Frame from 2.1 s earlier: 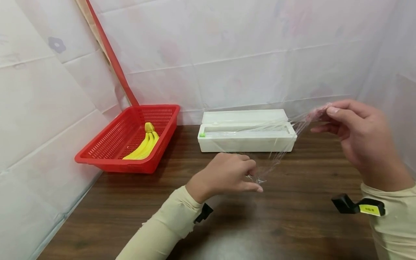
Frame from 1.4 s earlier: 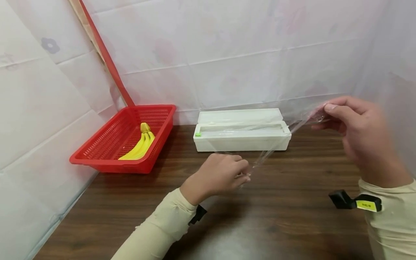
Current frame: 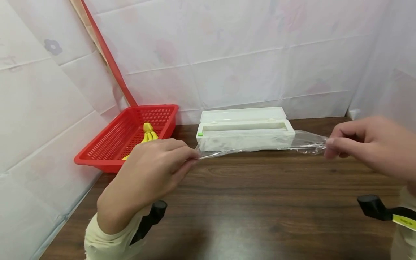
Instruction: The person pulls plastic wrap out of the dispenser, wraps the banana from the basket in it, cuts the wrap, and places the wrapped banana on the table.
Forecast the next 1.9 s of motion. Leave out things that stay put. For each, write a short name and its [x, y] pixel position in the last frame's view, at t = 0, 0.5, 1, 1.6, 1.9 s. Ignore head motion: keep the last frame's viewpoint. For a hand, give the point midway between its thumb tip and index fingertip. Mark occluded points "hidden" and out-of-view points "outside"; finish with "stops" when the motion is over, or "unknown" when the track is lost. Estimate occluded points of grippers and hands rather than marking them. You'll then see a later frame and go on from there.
clear plastic wrap sheet: [257, 144] [252, 148] [248, 145] stops
left hand: [193, 162] [186, 172] [184, 165] [186, 160] [184, 161]
right hand: [323, 148] [319, 154] [313, 139] [307, 135] [302, 150]

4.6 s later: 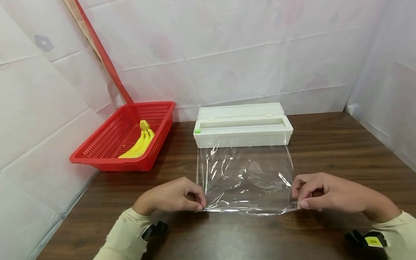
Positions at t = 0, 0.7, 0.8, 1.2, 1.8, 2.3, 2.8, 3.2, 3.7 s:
left hand: [197, 212] [199, 213] [198, 212] [198, 207] [194, 188] [186, 163] [190, 151] [193, 142] [197, 136]
right hand: [300, 209] [292, 214] [292, 214] [291, 209] [285, 192] [286, 167] [278, 151] [284, 139] [280, 135]

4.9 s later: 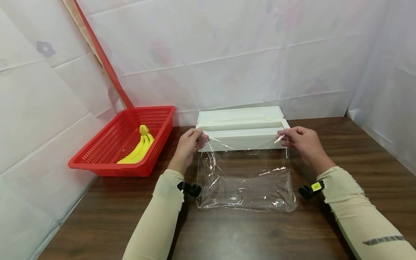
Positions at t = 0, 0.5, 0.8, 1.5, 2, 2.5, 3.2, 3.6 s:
right hand: [278, 133] [281, 129] [283, 128] [288, 127] [291, 129] [294, 129] [293, 131] [291, 133]

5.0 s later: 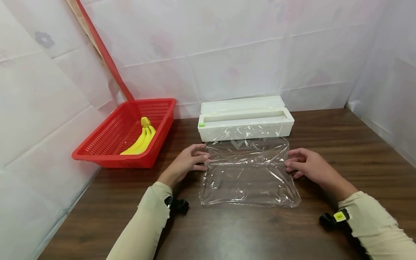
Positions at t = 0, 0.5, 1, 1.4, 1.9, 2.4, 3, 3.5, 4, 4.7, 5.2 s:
clear plastic wrap sheet: [248, 165] [246, 167] [247, 167] [251, 171] [253, 178] stops
left hand: [202, 152] [199, 159] [202, 172] [205, 180] [203, 191] [203, 191] [201, 196] [202, 194] [202, 189] [200, 179] [199, 175]
right hand: [282, 158] [278, 167] [282, 171] [289, 184] [299, 195] [307, 199] [313, 194] [303, 189] [300, 188] [295, 175] [295, 175]

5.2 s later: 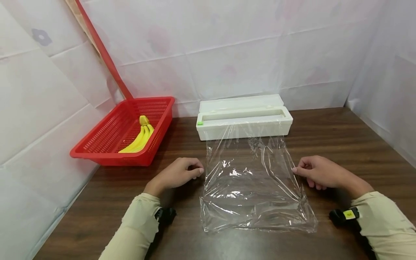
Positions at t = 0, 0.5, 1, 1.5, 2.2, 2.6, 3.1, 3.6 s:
left hand: [197, 173] [195, 168] [186, 159] [173, 151] [153, 138] [143, 136] [138, 135] [142, 132]

